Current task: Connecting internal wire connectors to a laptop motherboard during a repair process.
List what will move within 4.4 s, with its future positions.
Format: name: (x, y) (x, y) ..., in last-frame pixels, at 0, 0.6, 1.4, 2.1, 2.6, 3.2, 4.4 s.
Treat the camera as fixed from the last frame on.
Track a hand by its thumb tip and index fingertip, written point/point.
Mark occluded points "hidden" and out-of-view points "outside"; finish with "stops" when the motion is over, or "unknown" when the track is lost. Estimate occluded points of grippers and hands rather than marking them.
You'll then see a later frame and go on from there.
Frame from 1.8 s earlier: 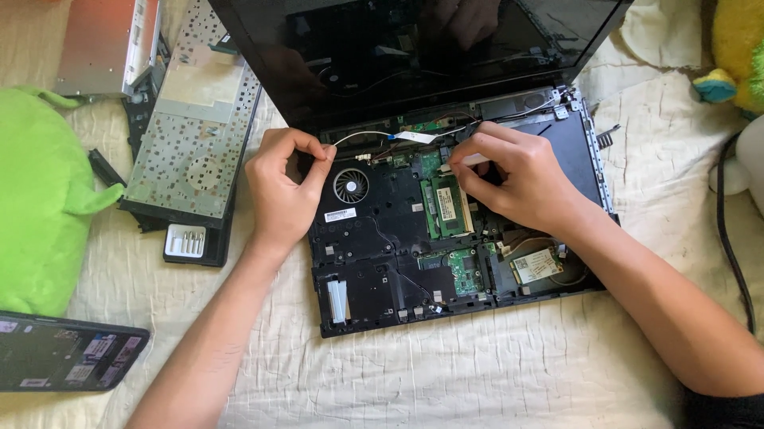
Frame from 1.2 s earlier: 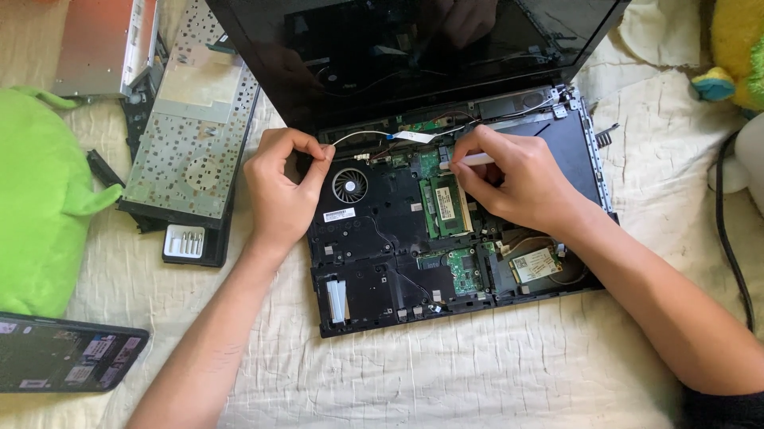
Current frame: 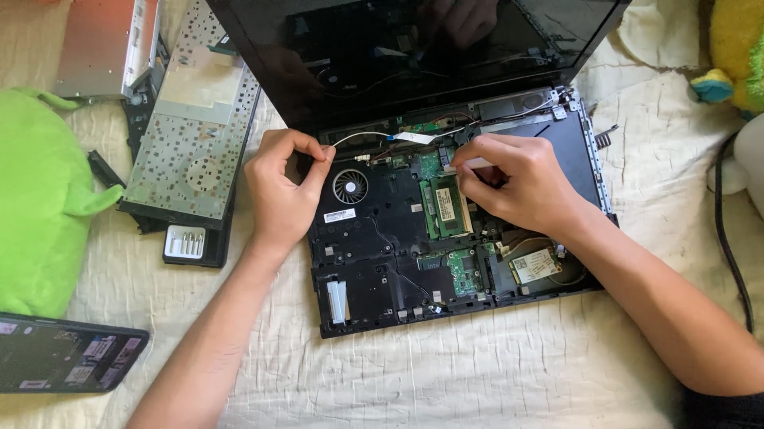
right hand: (460, 168)/(451, 167) (466, 167)/(457, 168) (475, 163)/(464, 166) (467, 161)/(462, 163) (461, 157)/(456, 131) (464, 154)/(456, 136) (456, 155)/(466, 152)

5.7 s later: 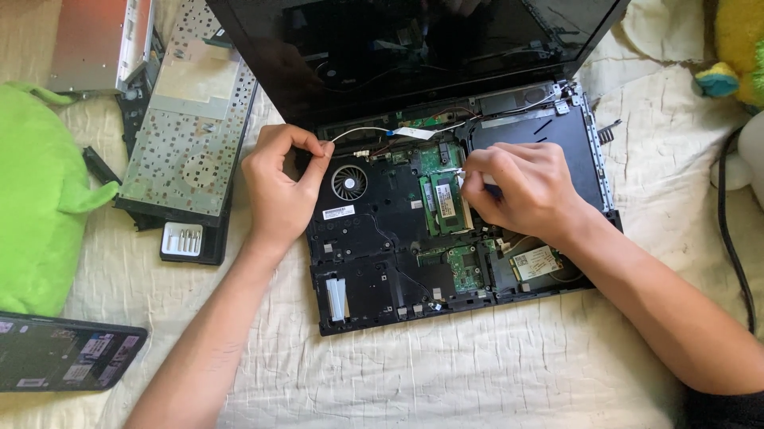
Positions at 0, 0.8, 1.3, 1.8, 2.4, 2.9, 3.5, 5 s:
small white cleaning brush: (485, 178) (484, 182) (488, 184) (488, 191) (496, 196) (499, 196) (495, 194) (485, 178)
right hand: (476, 162)/(471, 171) (480, 165)/(471, 179) (481, 166)/(473, 184) (480, 172)/(476, 194) (486, 177)/(481, 202) (482, 184)/(482, 202) (474, 196)/(473, 203) (459, 177)/(452, 173)

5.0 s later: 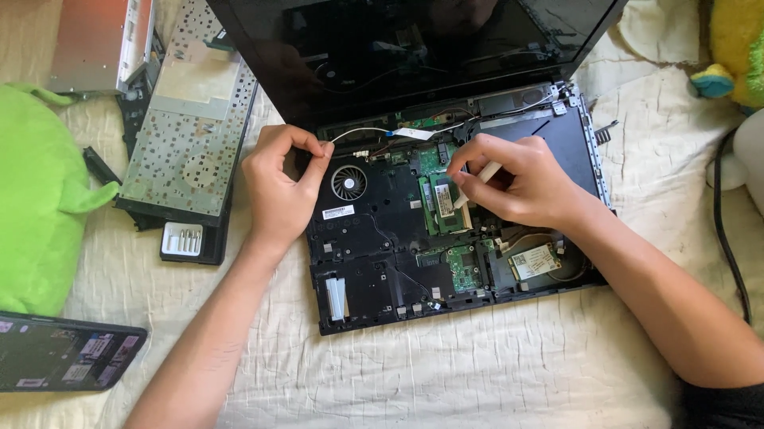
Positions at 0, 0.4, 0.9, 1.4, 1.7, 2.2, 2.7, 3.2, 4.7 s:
small white cleaning brush: (483, 178) (483, 178) (483, 179) (475, 162) (466, 166) (466, 168) (466, 167) (466, 175) (466, 174)
right hand: (457, 177)/(451, 173) (453, 180)/(446, 174) (454, 182)/(448, 178) (449, 168)/(447, 155) (444, 167)/(439, 165) (443, 173)/(440, 174) (443, 173)/(439, 172) (444, 182)/(444, 183) (446, 182)/(444, 184)

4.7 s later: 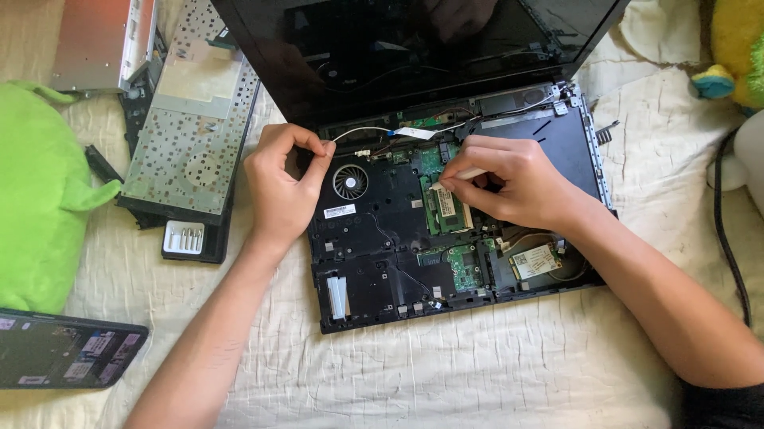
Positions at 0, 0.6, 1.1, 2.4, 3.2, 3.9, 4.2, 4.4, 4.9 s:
small white cleaning brush: (468, 174) (468, 187) (467, 183) (468, 187) (467, 194) (468, 194) stops
right hand: (447, 181)/(445, 183) (446, 193)/(446, 199) (446, 190)/(448, 195) (446, 195)/(448, 201) (445, 206)/(451, 211) (447, 207)/(455, 211) stops

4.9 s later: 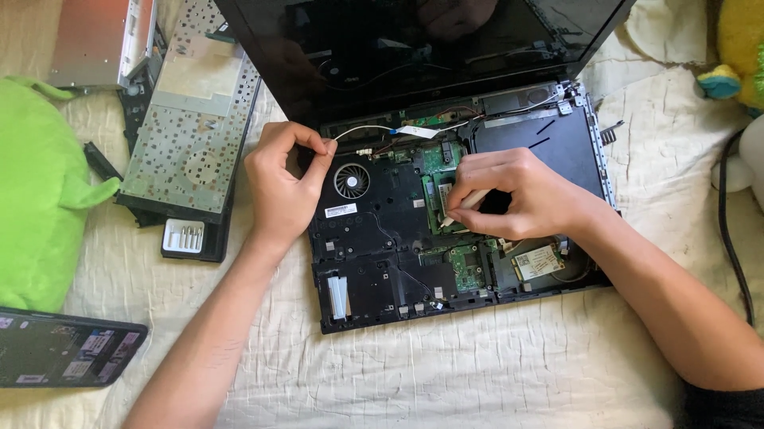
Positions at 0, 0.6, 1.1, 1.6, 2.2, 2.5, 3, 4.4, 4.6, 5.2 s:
small white cleaning brush: (472, 200) (474, 182) (473, 182) (467, 200) (462, 209) (454, 212) (493, 149) (478, 150) (471, 153) (467, 159)
right hand: (451, 212)/(455, 217) (451, 195)/(452, 195) (449, 197)/(449, 197) (440, 204)/(450, 209) (445, 206)/(435, 199) (433, 210)/(430, 203) (467, 147)/(475, 117) (453, 147)/(454, 145) (450, 151)/(450, 145) (448, 156)/(444, 154)

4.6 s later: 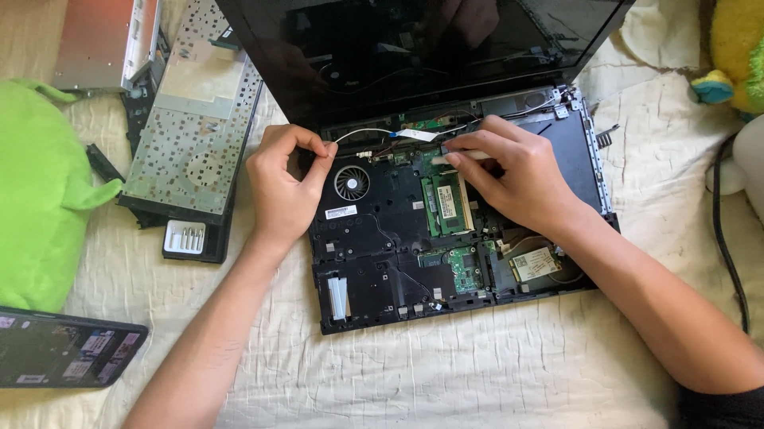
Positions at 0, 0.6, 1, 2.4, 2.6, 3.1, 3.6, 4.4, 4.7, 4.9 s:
small white cleaning brush: (470, 156) (466, 161) (465, 161) (469, 160) (469, 160) (436, 269) (429, 237) (412, 246) (366, 238) (344, 241)
white ribbon cable with blue tab: (387, 132) (387, 131) (386, 132) (387, 132) (387, 131) (385, 136) (457, 152) (449, 150) (410, 143) (388, 141)
left hand: (332, 142)/(322, 156) (333, 142)/(323, 155) (333, 142)/(323, 155) (333, 143)/(323, 156) (332, 142)/(324, 155) (334, 147)/(326, 160) (405, 150)/(395, 158) (394, 151)/(385, 157) (354, 147)/(344, 157) (332, 152)/(326, 160)
right hand: (449, 154)/(449, 148) (447, 159)/(444, 157) (446, 161)/(443, 159) (446, 159)/(441, 156) (447, 158)/(441, 155) (406, 275)/(416, 272) (432, 237)/(425, 219) (418, 234)/(415, 239) (368, 234)/(364, 223) (347, 234)/(340, 226)

